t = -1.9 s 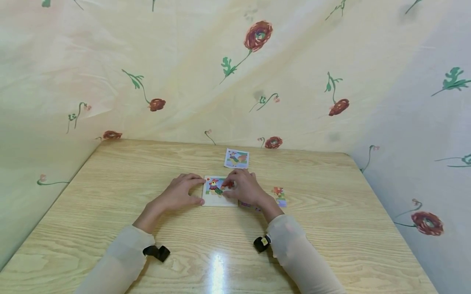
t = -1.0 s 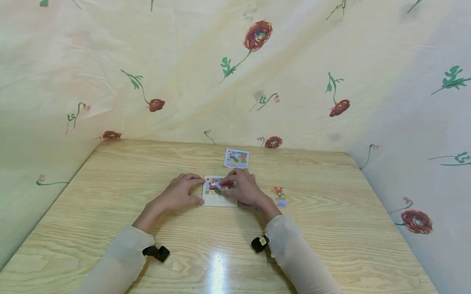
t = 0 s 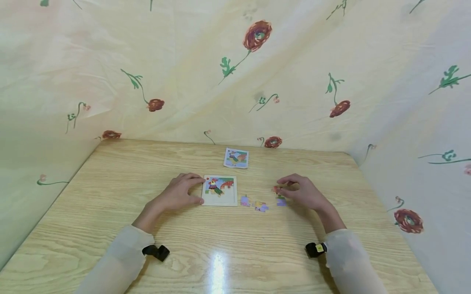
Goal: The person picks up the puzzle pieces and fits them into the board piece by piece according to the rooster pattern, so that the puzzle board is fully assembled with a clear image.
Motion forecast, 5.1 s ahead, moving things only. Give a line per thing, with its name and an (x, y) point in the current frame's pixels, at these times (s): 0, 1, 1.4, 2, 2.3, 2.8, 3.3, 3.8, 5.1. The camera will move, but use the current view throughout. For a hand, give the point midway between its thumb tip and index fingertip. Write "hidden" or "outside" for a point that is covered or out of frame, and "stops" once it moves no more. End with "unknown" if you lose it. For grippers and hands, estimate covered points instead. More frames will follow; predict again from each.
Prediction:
orange and green rooster tail puzzle piece: (277, 190) (277, 191) (278, 190) (274, 186) (264, 183) (245, 183) (231, 182) stops
right hand: (286, 187) (289, 190) (289, 190) (285, 187) (276, 184) (257, 184) (244, 183) (242, 184) (239, 184)

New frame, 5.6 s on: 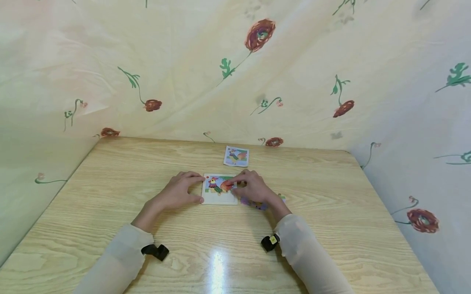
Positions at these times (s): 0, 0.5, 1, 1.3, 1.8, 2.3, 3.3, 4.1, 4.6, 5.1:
pink and purple corner puzzle piece: (244, 200) (244, 200) (244, 200) (244, 200) (244, 200) (244, 202) (244, 201) (227, 197) (213, 197) (208, 199)
right hand: (237, 189) (235, 189) (235, 189) (238, 187) (251, 194) (255, 205) (254, 206) (238, 200) (223, 200) (218, 201)

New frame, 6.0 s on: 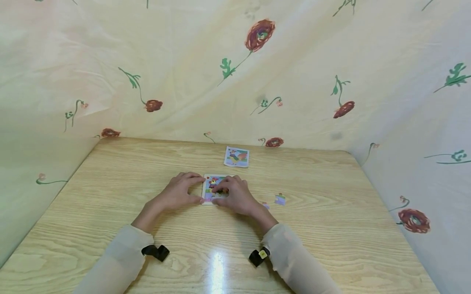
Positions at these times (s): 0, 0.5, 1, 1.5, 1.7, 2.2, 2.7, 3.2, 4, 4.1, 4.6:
yellow and blue rooster feet puzzle piece: (265, 205) (265, 205) (265, 205) (265, 205) (265, 205) (265, 205) (261, 204) (261, 204) (235, 196) (230, 196) (218, 197)
right hand: (219, 198) (218, 196) (217, 196) (227, 193) (239, 195) (268, 201) (273, 207) (272, 207) (244, 199) (241, 198) (231, 199)

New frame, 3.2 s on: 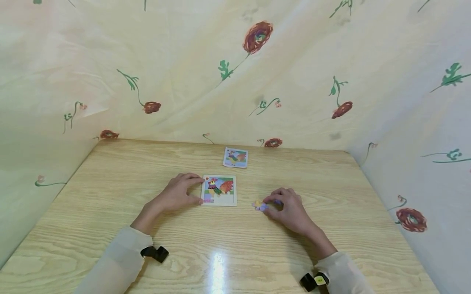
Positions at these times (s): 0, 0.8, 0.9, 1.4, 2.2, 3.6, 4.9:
yellow and blue rooster feet puzzle piece: (260, 205) (233, 198) (229, 198) (217, 199) stops
right hand: (271, 208) (243, 200) (240, 199) (230, 200) (228, 199) (223, 201) (224, 203)

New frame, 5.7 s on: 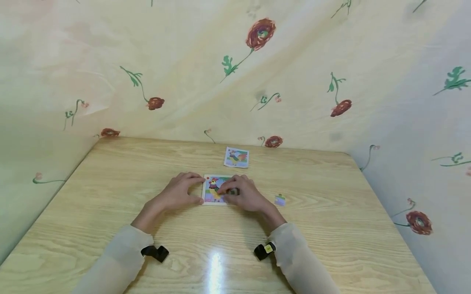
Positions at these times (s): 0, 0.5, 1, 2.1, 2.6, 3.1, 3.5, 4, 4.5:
lavender corner puzzle piece with green tab: (280, 200) (280, 197) (281, 195) (274, 194) (252, 192) (235, 193) (232, 194) (230, 194) hidden
right hand: (229, 195) (275, 188) (292, 193) (285, 195) (263, 193) (247, 193) (243, 196) (241, 195) unknown

